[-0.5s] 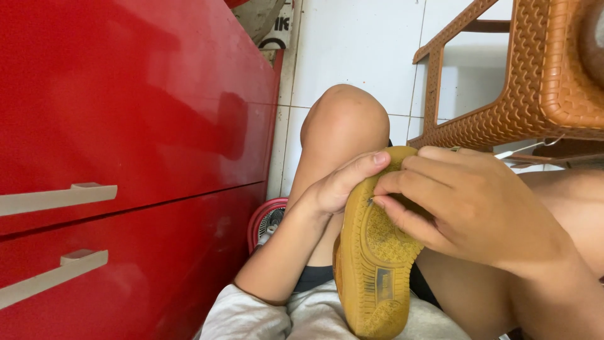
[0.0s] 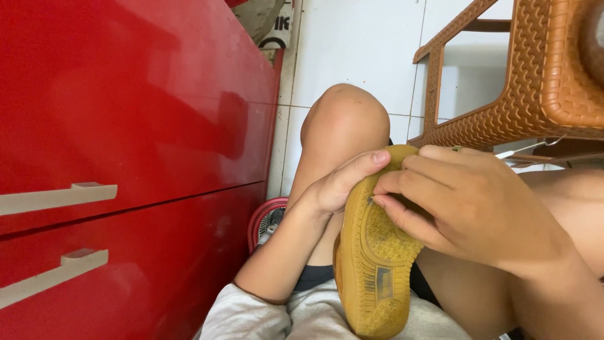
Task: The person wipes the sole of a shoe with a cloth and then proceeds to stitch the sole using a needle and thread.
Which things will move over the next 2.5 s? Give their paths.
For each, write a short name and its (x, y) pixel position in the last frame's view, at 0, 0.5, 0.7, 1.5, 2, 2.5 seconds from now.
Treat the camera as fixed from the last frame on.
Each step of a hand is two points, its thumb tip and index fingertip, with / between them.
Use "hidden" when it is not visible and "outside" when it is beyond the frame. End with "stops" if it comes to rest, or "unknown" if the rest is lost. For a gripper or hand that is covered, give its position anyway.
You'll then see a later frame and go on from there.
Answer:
needle with white thread: (372, 197) hidden hidden hidden (376, 193) (392, 180)
right hand: (381, 196)/(391, 193) (378, 197)/(388, 191) (376, 199)/(389, 195) (381, 200)/(382, 195) (388, 192)/(388, 186) (397, 186)/(390, 170)

